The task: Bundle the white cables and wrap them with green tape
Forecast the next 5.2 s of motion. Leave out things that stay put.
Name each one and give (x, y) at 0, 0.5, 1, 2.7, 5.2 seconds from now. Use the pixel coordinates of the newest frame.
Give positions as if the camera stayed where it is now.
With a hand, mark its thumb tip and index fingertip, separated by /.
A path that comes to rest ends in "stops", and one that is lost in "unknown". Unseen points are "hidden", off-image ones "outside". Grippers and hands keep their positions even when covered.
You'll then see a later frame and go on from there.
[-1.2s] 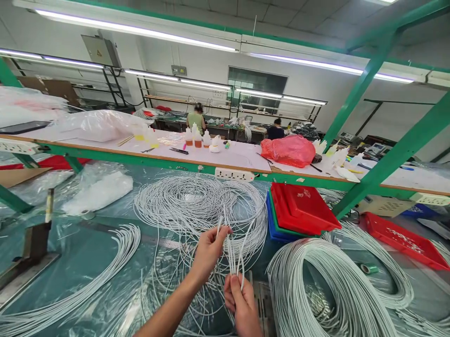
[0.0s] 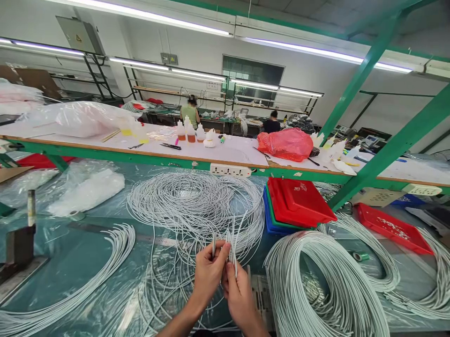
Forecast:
bunch of white cables: (231, 259) (230, 261) (225, 264) (215, 274) outside
left hand: (231, 242)/(229, 250) (230, 243)/(227, 257) (221, 245)/(220, 265) (219, 237)/(217, 254) unknown
right hand: (228, 262)/(218, 271) (227, 266)/(213, 263) (227, 267)/(212, 261) (220, 282)/(214, 295) outside

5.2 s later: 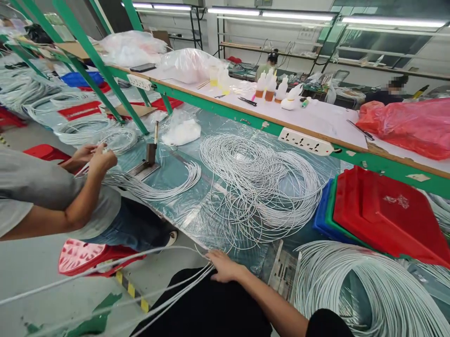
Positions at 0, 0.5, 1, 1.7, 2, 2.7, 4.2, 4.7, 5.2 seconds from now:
bunch of white cables: (165, 301) hidden hidden (242, 232) (227, 226) (216, 216) (117, 316) outside (108, 328)
right hand: (215, 271)/(209, 259) (232, 242)/(236, 240) (253, 230)/(251, 233) (250, 223)/(241, 221) (237, 213)/(225, 214) (228, 205)/(218, 209) (198, 287)/(191, 273) (217, 266)/(213, 258) (207, 250)/(207, 260)

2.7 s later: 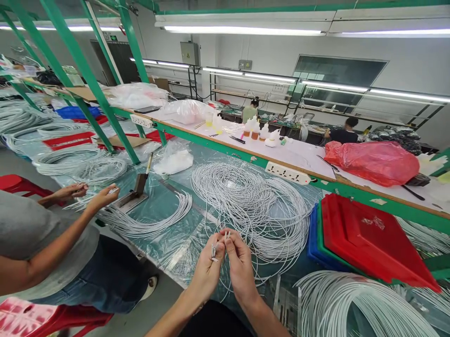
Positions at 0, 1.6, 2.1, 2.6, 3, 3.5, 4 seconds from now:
bunch of white cables: (215, 251) outside outside outside (187, 288) (192, 272) (192, 267)
right hand: (227, 238)/(217, 243) outside/(179, 335) (211, 320)/(206, 309) (200, 297)/(199, 312) (200, 307)/(202, 325) (200, 285)/(196, 302) (199, 297)/(204, 326)

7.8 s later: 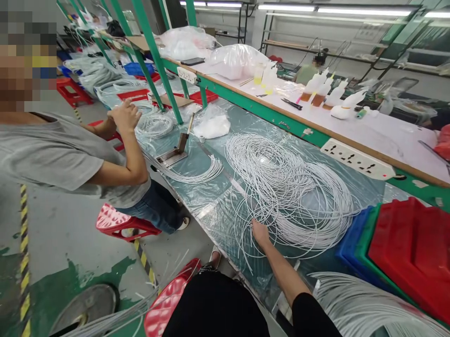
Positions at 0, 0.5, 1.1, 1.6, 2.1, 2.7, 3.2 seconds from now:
bunch of white cables: hidden hidden (197, 239) (216, 231) (205, 233) (202, 235) (205, 233)
right hand: (250, 228)/(253, 222) (256, 227)/(256, 227) (246, 222)/(242, 224) (228, 228)/(220, 238) (220, 231)/(217, 244) (210, 232)/(207, 247) (213, 237)/(205, 244)

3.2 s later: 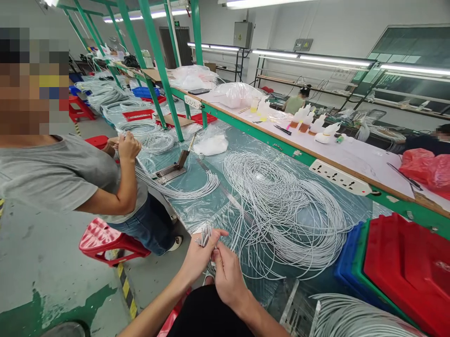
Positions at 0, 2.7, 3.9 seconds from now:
bunch of white cables: (208, 245) (153, 261) (210, 248)
left hand: (220, 229)/(227, 235) (189, 240)/(190, 259) (223, 232)/(227, 237)
right hand: (216, 249)/(207, 257) (244, 230)/(239, 237) (218, 256)/(218, 276)

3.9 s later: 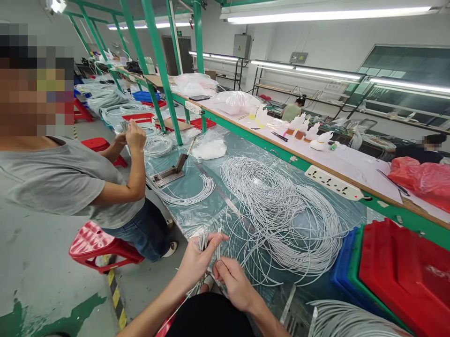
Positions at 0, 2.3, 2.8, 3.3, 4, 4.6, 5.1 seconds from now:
bunch of white cables: (209, 251) hidden hidden hidden (203, 248) (203, 248) (203, 242)
right hand: (216, 259)/(216, 279) (247, 266)/(237, 260) (233, 247)/(232, 252) (224, 253)/(221, 260) (216, 240)/(209, 251) (220, 235)/(215, 247) (223, 234)/(219, 250)

